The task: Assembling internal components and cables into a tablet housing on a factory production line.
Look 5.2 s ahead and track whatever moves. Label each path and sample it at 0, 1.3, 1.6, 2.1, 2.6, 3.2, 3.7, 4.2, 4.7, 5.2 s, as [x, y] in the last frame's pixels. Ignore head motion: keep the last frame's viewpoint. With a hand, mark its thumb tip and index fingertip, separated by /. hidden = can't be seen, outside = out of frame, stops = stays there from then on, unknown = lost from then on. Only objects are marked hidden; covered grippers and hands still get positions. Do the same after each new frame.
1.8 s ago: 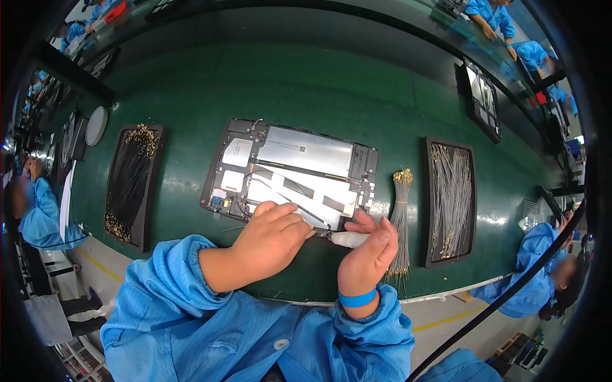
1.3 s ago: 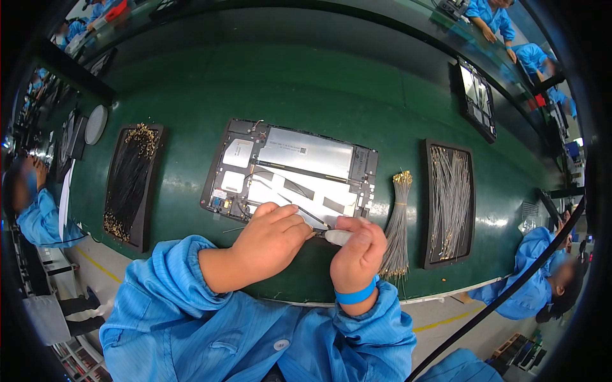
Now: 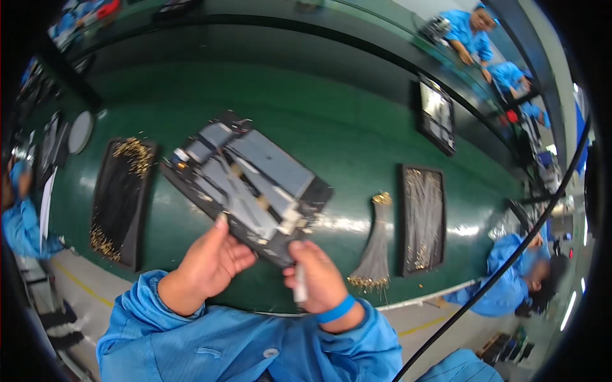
open tablet housing on foam pad: [249, 186] [154, 43] stops
white pointed pressing tool: [300, 284] [348, 270] hidden hidden hidden [348, 291] [342, 301] [383, 329] [407, 321] hidden
bundle of gray gold-tipped cables: [377, 241] [330, 234] [330, 244] [343, 272] [353, 304] [287, 290] [299, 264] [442, 246] [438, 225] [441, 225]
small yellow rubber band: [381, 223] [343, 205] [339, 210] [344, 248] [369, 270] [207, 155] [135, 93] stops
left hand: [222, 217]/[242, 213] [350, 210]/[357, 228] [354, 234]/[349, 234] [359, 286]/[362, 282] [370, 312]/[365, 305] [314, 299]/[310, 287] [317, 258]/[313, 250] [451, 231]/[446, 230] [446, 211]/[433, 215] [416, 220]/[400, 207]
right hand: [296, 243]/[292, 244] [338, 229]/[324, 229] [352, 241]/[347, 235] [362, 268]/[362, 260] [392, 276]/[394, 277] [335, 257]/[328, 263] [341, 269]/[334, 258] [400, 304]/[391, 297] [433, 295]/[426, 290] [426, 290]/[422, 288]

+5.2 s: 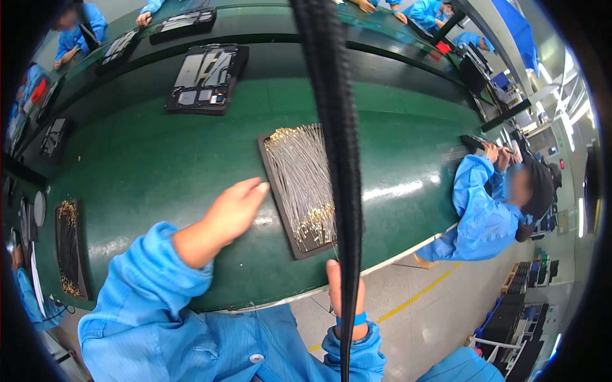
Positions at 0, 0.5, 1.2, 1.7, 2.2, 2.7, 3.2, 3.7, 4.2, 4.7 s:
open tablet housing on foam pad: [206, 78] [206, 78] [206, 78] [206, 78] [168, 82] [151, 205] [167, 212] stops
thin black antenna cable: hidden hidden hidden hidden hidden hidden hidden [89, 239] [132, 264] [118, 265]
left hand: [267, 190]/[260, 182] [195, 231]/[197, 219] [167, 256]/[171, 245] [164, 215]/[169, 211] [149, 97]/[158, 105] [116, 185]/[118, 183] [76, 228]/[77, 230] [91, 249]/[84, 242] [124, 270]/[117, 259] [151, 270]/[147, 259]
right hand: [336, 266]/[341, 263] [353, 286]/[357, 285] [342, 171]/[350, 169] [344, 205]/[360, 196] [248, 284]/[254, 270] [200, 303]/[201, 286] [159, 289]/[164, 267] [157, 260]/[168, 249] [146, 263]/[150, 266] [163, 256]/[165, 255]

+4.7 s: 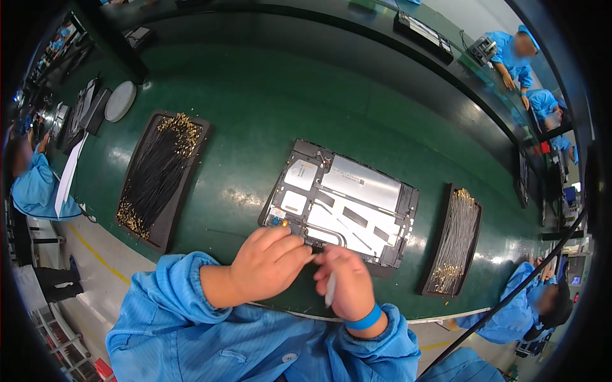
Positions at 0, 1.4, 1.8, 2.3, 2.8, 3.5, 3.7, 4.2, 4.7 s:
white pointed pressing tool: [331, 288] [345, 246] [338, 246] [325, 244] [337, 236] [333, 243] hidden hidden hidden
thin black antenna cable: [251, 237] [248, 227] [247, 225] [247, 224] [247, 224] [290, 246] [294, 235] [305, 207] [305, 207]
left hand: [302, 259]/[309, 249] [300, 251]/[307, 240] [299, 251]/[306, 239] [299, 252]/[307, 238] [262, 225]/[272, 238] [290, 261]/[294, 253] [293, 251]/[297, 249] [256, 221]/[267, 238] [259, 227]/[267, 239]
right hand: [333, 254]/[323, 249] [358, 244]/[356, 233] [358, 247]/[358, 232] [337, 239]/[338, 232] [364, 207]/[350, 207] [352, 208]/[344, 197] [315, 212]/[314, 200] [447, 276]/[445, 277] [437, 264]/[443, 266]

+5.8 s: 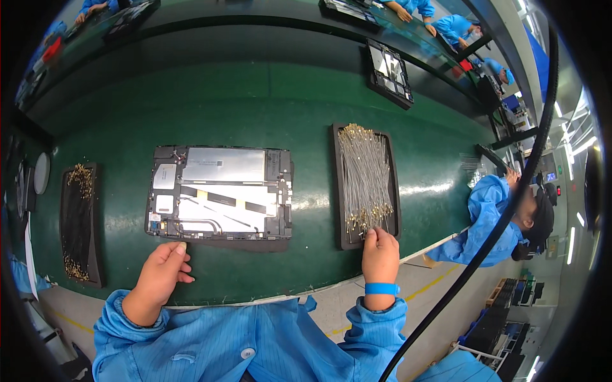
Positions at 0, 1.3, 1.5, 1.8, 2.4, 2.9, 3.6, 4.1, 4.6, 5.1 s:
open tablet housing on foam pad: [220, 194] [220, 194] [220, 194] [220, 194] [220, 194] [220, 194] [220, 194] [207, 196] [136, 83] [125, 80]
white pointed pressing tool: hidden [271, 293] [265, 294] [269, 292] [271, 237] [263, 235] [263, 237] [305, 251] [294, 252] [272, 138]
thin gray antenna cable: [371, 226] [236, 256] [238, 260] [246, 263] [190, 244] [186, 242] [214, 209] [192, 175] stops
left hand: [181, 247]/[186, 248] [220, 262]/[219, 248] [220, 265]/[223, 250] [232, 271]/[235, 260] [236, 247]/[241, 236] [236, 248]/[241, 237] [234, 247]/[237, 239] [224, 257]/[228, 240] [161, 146]/[152, 132] [167, 175]/[159, 163]
right hand: [372, 231]/[375, 233] [251, 261]/[247, 254] [243, 266]/[239, 259] [252, 256]/[246, 261] [289, 232]/[294, 216] [275, 230]/[280, 217] [246, 227]/[251, 221] [328, 229]/[322, 222] [309, 229]/[308, 225] [276, 102]/[276, 108]

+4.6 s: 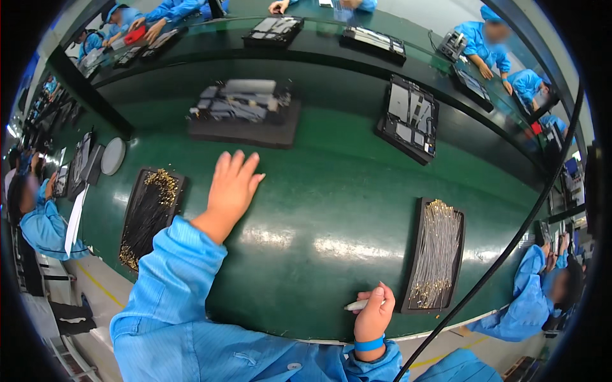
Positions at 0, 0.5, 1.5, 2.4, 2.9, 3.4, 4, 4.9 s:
open tablet housing on foam pad: [243, 107] [231, 100] [242, 119] [261, 92] [158, 111] stops
open tablet housing on foam pad: [409, 118] [409, 118] [409, 118] [409, 118] [391, 105] [326, 200] [316, 262] [316, 262]
white pointed pressing tool: [361, 305] [368, 198] [367, 205] [378, 207] [391, 154] [306, 320] hidden hidden
left hand: [261, 179]/[254, 162] [263, 208]/[256, 194] [268, 180]/[247, 149] [255, 118]/[242, 105] [279, 177]/[266, 164] [293, 213]/[298, 205] [172, 200]/[166, 194] [166, 202]/[163, 201]
right hand: [380, 289]/[379, 283] [379, 166]/[375, 168] [382, 174]/[384, 175] [393, 171]/[391, 175] [403, 127]/[390, 136] [291, 289]/[284, 284] [287, 320]/[288, 310] [295, 305]/[296, 293]

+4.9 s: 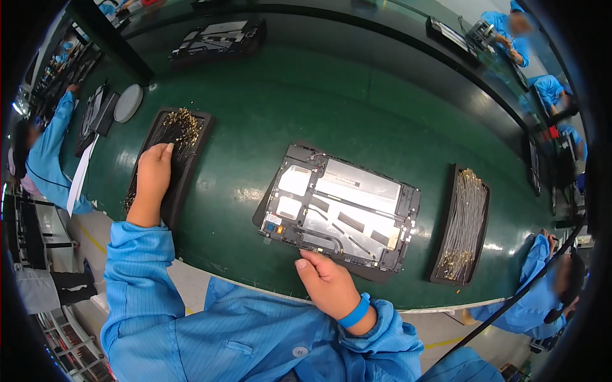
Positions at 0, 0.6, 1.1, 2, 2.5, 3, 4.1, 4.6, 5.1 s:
white pointed pressing tool: hidden [320, 287] [323, 289] [331, 241] [320, 250] [339, 224] hidden hidden hidden
thin black antenna cable: [172, 145] [236, 198] [243, 226] [236, 212] [228, 216] [222, 209] [338, 196] stops
thin gray antenna cable: hidden hidden hidden hidden hidden hidden hidden [463, 263] [473, 281]
left hand: [170, 145]/[168, 146] [237, 205]/[244, 195] [277, 248]/[287, 240] [292, 246]/[302, 234] [291, 247]/[298, 233] [242, 198]/[249, 203] [252, 214]/[274, 230] [270, 227]/[279, 236] [293, 268]/[292, 246]
right hand: [302, 264]/[303, 252] [310, 250]/[306, 242] [315, 248]/[305, 247] [349, 238]/[351, 224] [299, 237]/[304, 233] [362, 204]/[354, 197] [427, 222]/[422, 217] [461, 278]/[459, 277] [460, 300]/[462, 296]

